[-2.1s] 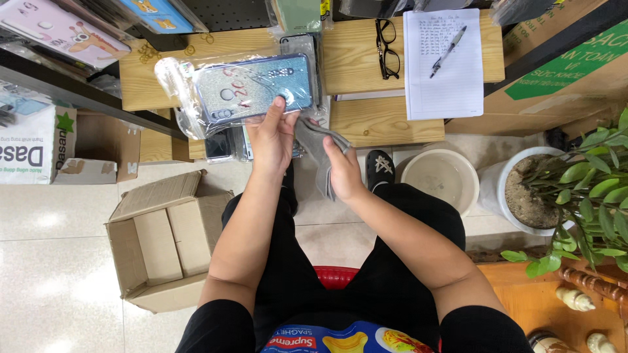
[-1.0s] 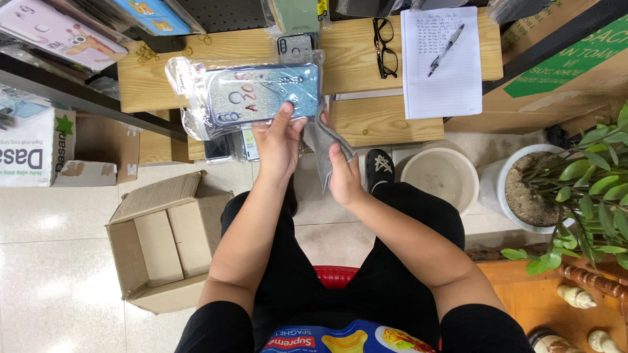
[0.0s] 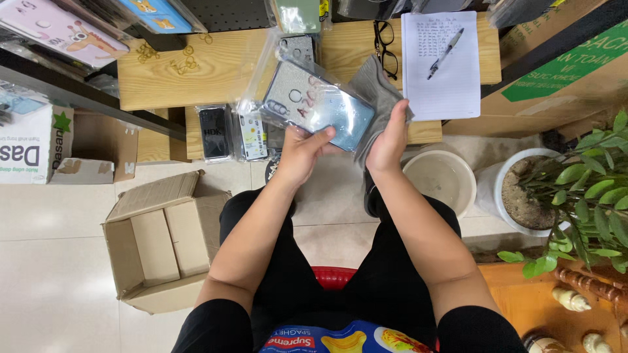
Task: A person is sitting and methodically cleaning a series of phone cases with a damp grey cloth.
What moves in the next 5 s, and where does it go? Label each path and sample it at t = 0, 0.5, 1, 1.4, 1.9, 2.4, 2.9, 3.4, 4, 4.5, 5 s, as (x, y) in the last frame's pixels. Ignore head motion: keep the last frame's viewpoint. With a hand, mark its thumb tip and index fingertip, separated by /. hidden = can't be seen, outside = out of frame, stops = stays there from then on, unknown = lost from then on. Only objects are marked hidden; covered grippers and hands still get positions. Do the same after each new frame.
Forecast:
blue glitter phone case in clear zip bag: (314, 104) (291, 97) (335, 133) (348, 136) (314, 98) (342, 147) (327, 158) (326, 160) (318, 142) (324, 157) (327, 154)
grey cloth: (375, 101) (308, 141) (343, 107) (393, 87) (306, 141) (356, 100) (330, 116) (335, 118) (369, 110) (333, 115) (343, 107)
left hand: (335, 132)/(333, 118) (245, 108)/(289, 85) (324, 125)/(348, 117) (337, 155)/(342, 110) (268, 117)/(305, 93) (328, 144)/(342, 103) (321, 153)/(332, 125) (328, 153)/(333, 131) (320, 138)/(322, 97) (336, 148)/(338, 105) (318, 150)/(330, 101)
right hand: (404, 98)/(391, 80) (289, 188)/(276, 149) (332, 132)/(333, 92) (407, 80)/(417, 97) (293, 185)/(288, 137) (363, 126)/(357, 83) (329, 152)/(314, 114) (339, 150)/(317, 123) (387, 108)/(392, 121) (324, 142)/(324, 103) (341, 125)/(348, 91)

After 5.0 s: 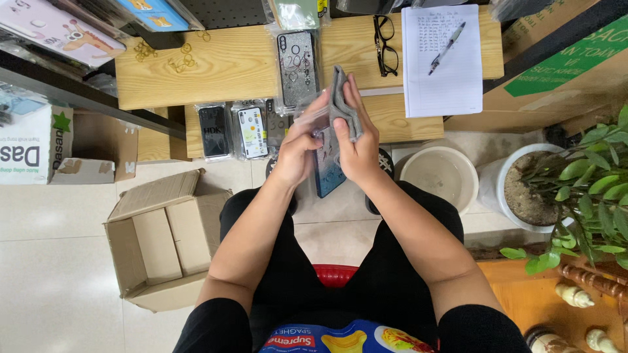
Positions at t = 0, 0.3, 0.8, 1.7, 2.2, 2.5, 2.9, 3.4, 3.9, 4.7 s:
blue glitter phone case in clear zip bag: (327, 152) (329, 150) (326, 157) (324, 156) (323, 169) (317, 173) (324, 162) (315, 145) (327, 157) (324, 173)
grey cloth: (342, 104) (361, 104) (334, 116) (345, 105) (326, 121) (328, 123) (338, 118) (364, 111) (338, 111) (325, 122)
left hand: (318, 148)/(329, 97) (317, 146)/(321, 88) (312, 161)/(337, 112) (331, 153)/(329, 99) (327, 151)/(339, 131) (329, 153)/(339, 130) (323, 150)/(321, 100) (315, 144)/(308, 86) (325, 151)/(330, 97) (330, 154)/(331, 116)
right hand: (340, 122)/(348, 87) (370, 104)/(360, 100) (336, 153)/(319, 110) (352, 119)/(348, 89) (322, 156)/(304, 123) (313, 163)/(300, 128) (340, 139)/(327, 113) (379, 102)/(382, 114) (334, 130)/(338, 97) (315, 159)/(298, 128)

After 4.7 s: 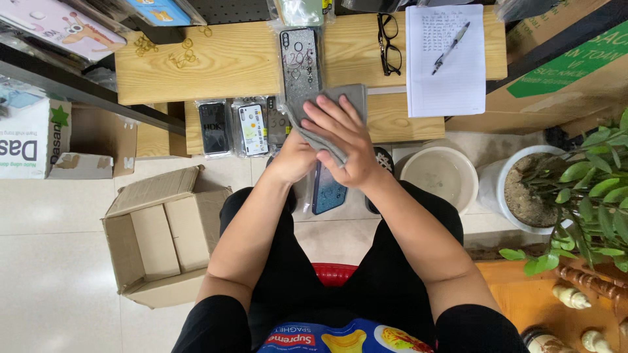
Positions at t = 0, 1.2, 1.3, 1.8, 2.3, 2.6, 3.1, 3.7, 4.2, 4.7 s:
blue glitter phone case in clear zip bag: (325, 172) (306, 129) (293, 121) (289, 99) (256, 79) (327, 122) (290, 86) (260, 76) (287, 73) (279, 76)
grey cloth: (328, 121) (337, 121) (330, 131) (344, 128) (329, 142) (355, 92) (303, 134) (323, 138) (329, 135) (323, 139)
left hand: (331, 153)/(333, 114) (276, 90)/(283, 73) (260, 74)/(271, 70) (273, 103)/(280, 89) (253, 92)/(238, 68) (329, 117)/(325, 77) (264, 103)/(267, 71) (254, 103)/(228, 64) (300, 100)/(286, 90) (291, 107)/(281, 100)
right hand: (317, 157)/(300, 126) (335, 136)/(333, 108) (322, 146)/(324, 120) (331, 130)/(331, 115) (337, 126)/(336, 123) (344, 141)/(332, 90) (289, 186)/(274, 152) (361, 119)/(340, 117) (353, 129)/(354, 120) (344, 138)/(343, 147)

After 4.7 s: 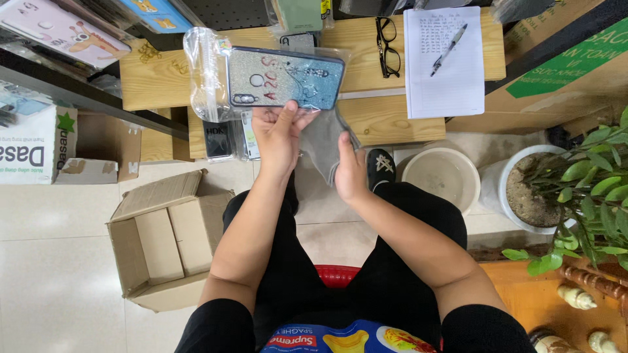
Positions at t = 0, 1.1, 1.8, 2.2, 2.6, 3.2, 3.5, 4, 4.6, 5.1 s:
blue glitter phone case in clear zip bag: (280, 79) (294, 100) (352, 150) (315, 113) (317, 111) (346, 152) (338, 131) (303, 104) (352, 152) (290, 105)
grey cloth: (324, 140) (302, 151) (371, 94) (365, 114) (310, 157) (358, 111) (381, 99) (304, 161) (371, 93) (340, 133)
left hand: (292, 109)/(282, 102) (268, 107)/(305, 81) (350, 165)/(366, 137) (298, 132)/(325, 107) (272, 111)/(305, 83) (359, 169)/(353, 114) (323, 155)/(323, 92) (272, 114)/(275, 76) (357, 184)/(360, 118) (262, 143)/(283, 93)
right hand: (344, 139)/(344, 149) (289, 201)/(273, 165) (369, 117)/(370, 76) (377, 148)/(366, 94) (297, 201)/(291, 148) (362, 134)/(360, 84) (399, 101)/(392, 79) (294, 207)/(280, 158) (372, 110)/(369, 74) (371, 131)/(366, 108)

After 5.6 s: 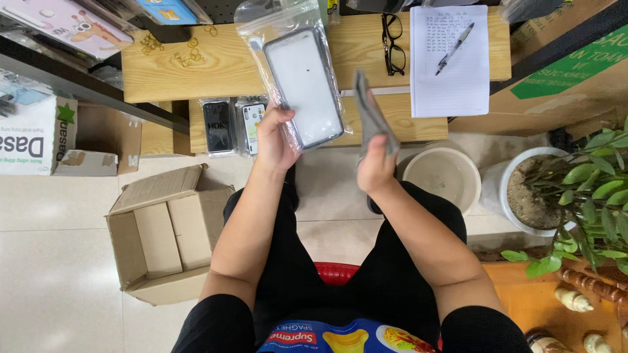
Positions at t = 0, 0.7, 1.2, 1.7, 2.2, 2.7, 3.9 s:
blue glitter phone case in clear zip bag: (301, 84) (293, 75) (266, 72) (265, 69) (282, 80) (303, 85) (362, 124)
grey cloth: (372, 120) (313, 142) (328, 127) (336, 133) (342, 112) (345, 106) (393, 77)
left hand: (291, 120)/(292, 85) (259, 99)/(294, 85) (234, 88)/(269, 61) (279, 100)/(270, 71) (294, 115)/(289, 89) (310, 121)/(305, 95) (355, 152)/(361, 141)
right hand: (383, 137)/(362, 87) (293, 182)/(282, 146) (325, 153)/(310, 125) (344, 158)/(330, 120) (347, 128)/(351, 98) (343, 118)/(351, 89) (393, 93)/(397, 65)

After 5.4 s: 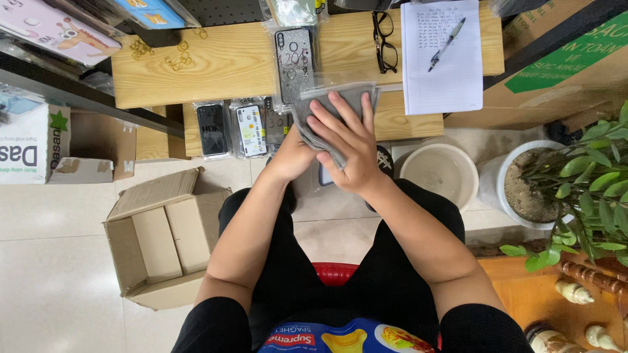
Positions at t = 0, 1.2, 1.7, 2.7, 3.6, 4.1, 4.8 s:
blue glitter phone case in clear zip bag: (326, 162) (322, 136) (321, 151) (327, 144) (324, 153) (315, 170) (326, 145)
grey cloth: (334, 120) (369, 95) (335, 109) (373, 95) (354, 99) (323, 122) (352, 95)
left hand: (341, 136)/(347, 114) (323, 131)/(329, 101) (333, 146)/(338, 130) (321, 143)/(319, 86) (325, 136)/(321, 88) (331, 149)/(337, 118) (324, 144)/(320, 91)
right hand: (317, 161)/(307, 124) (368, 125)/(365, 85) (323, 141)/(322, 108) (368, 114)/(364, 77) (353, 122)/(348, 88) (309, 161)/(296, 132) (360, 104)/(354, 90)

